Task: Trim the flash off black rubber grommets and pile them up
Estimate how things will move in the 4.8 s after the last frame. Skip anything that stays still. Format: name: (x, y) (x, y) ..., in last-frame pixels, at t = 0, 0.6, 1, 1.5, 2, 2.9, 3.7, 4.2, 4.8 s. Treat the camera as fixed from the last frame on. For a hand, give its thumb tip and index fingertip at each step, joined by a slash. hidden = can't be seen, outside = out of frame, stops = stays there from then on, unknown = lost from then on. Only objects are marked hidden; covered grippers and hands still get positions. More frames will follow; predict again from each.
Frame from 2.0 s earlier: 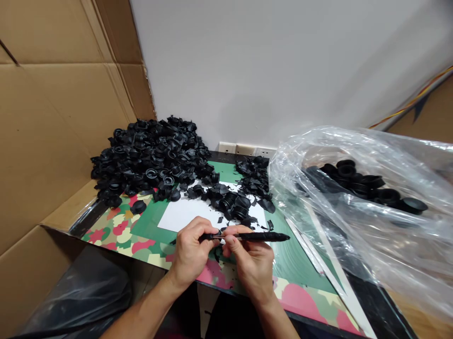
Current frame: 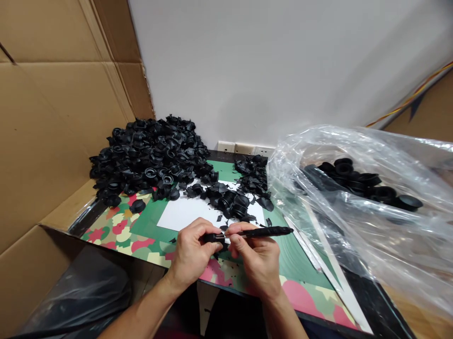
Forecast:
black rubber grommet: (214, 239) (211, 237) (208, 235) (209, 233) (209, 234) (205, 228) (205, 217) (205, 213) (216, 214)
black pen-shaped trimming knife: (259, 233) (259, 238) (260, 231) (256, 229) (281, 223) (247, 221) (253, 212) (245, 207) (237, 207)
left hand: (219, 243)/(224, 235) (219, 237)/(223, 234) (217, 234)/(220, 233) (216, 231)/(220, 233) (216, 234)/(218, 233) (212, 226)/(214, 227) (209, 220)/(212, 213) (209, 218)/(213, 209) (211, 217)/(214, 210)
right hand: (232, 233)/(231, 233) (228, 234)/(228, 236) (233, 229)/(231, 229) (227, 228)/(226, 231) (250, 215)/(249, 216) (222, 221)/(220, 224) (233, 210)/(232, 213) (225, 209)/(224, 214) (220, 208)/(224, 218)

